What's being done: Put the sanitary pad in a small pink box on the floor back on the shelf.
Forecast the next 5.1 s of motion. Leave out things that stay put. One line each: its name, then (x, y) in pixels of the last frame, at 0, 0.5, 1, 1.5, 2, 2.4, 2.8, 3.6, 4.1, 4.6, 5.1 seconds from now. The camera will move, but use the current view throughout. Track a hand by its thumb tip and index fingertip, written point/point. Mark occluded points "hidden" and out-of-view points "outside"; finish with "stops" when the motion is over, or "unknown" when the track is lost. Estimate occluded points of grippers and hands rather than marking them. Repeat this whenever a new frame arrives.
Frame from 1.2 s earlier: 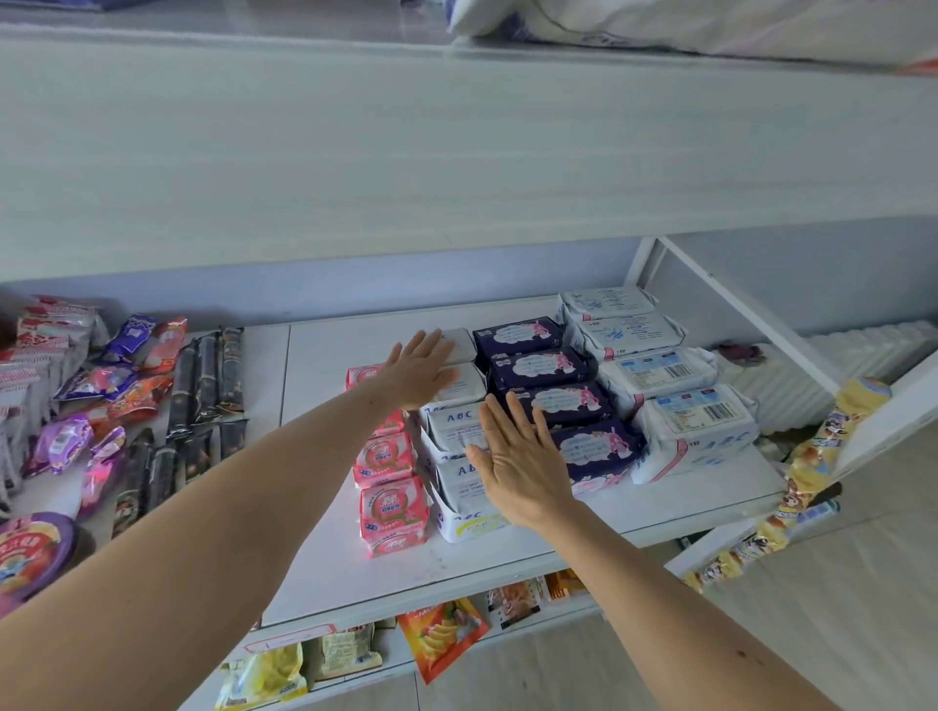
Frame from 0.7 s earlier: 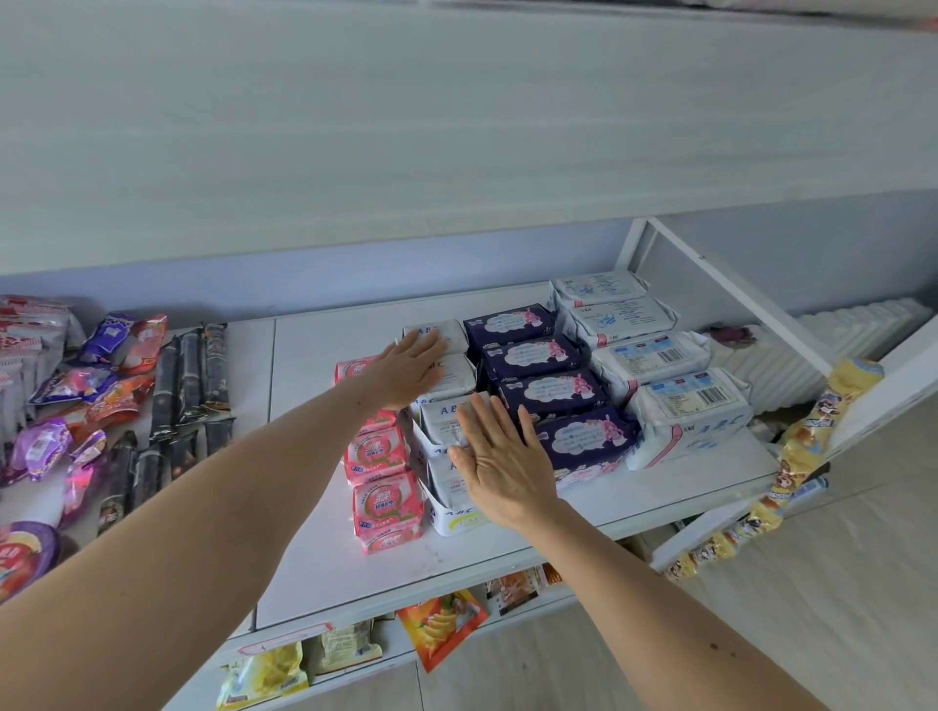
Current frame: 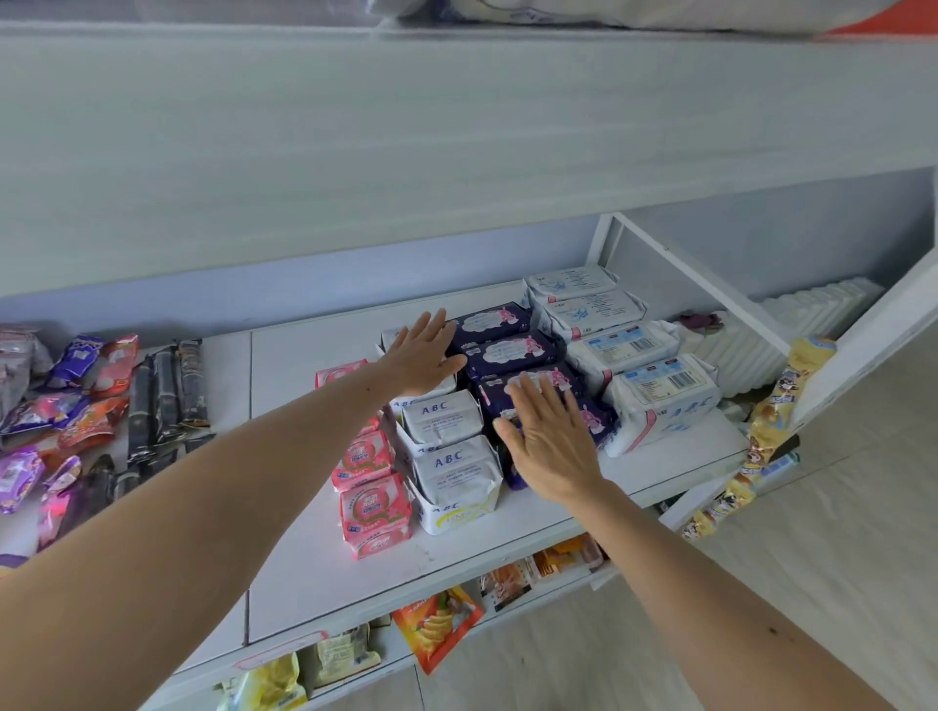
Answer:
left hand: (461, 357)/(452, 320) (500, 345)/(484, 314) (506, 349)/(497, 321) (509, 350)/(498, 322) (513, 357)/(505, 326) (516, 345)/(505, 316) (567, 302)/(550, 274) (585, 299)/(574, 283) (521, 321)/(490, 307) (522, 328)/(497, 307) (459, 334)/(436, 308)
right hand: (500, 418)/(512, 376) (545, 407)/(547, 367) (543, 405)/(534, 364) (535, 406)/(531, 366) (537, 406)/(534, 370) (538, 402)/(538, 364) (639, 377)/(637, 339) (645, 379)/(636, 343) (566, 454)/(552, 376) (557, 465)/(541, 385) (508, 504)/(488, 400)

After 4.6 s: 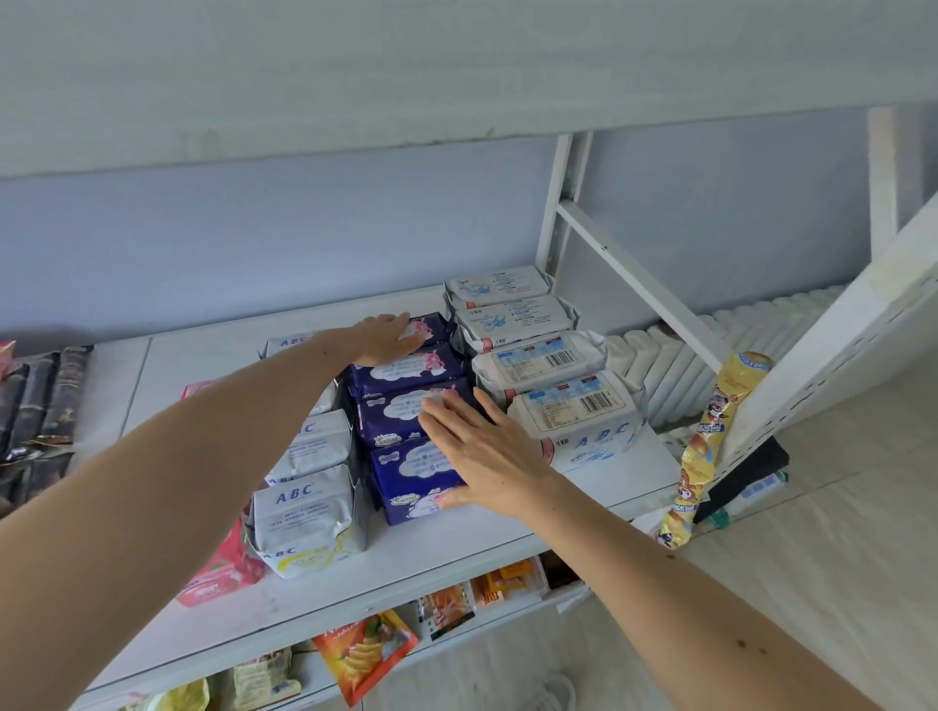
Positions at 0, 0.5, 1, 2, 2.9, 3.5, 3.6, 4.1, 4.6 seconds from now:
left hand: (424, 338)/(406, 313) (340, 345)/(327, 314) (312, 364)/(300, 331) (315, 364)/(305, 325) (227, 391)/(218, 397) (232, 413)/(229, 373) (234, 412)/(230, 372) (234, 410)/(225, 367) (232, 403)/(225, 369)
right hand: (434, 501)/(423, 406) (356, 550)/(345, 425) (312, 563)/(311, 455) (317, 537)/(315, 439) (220, 608)/(219, 491) (239, 580)/(237, 496) (246, 572)/(239, 493) (241, 568)/(235, 485) (237, 563)/(229, 477)

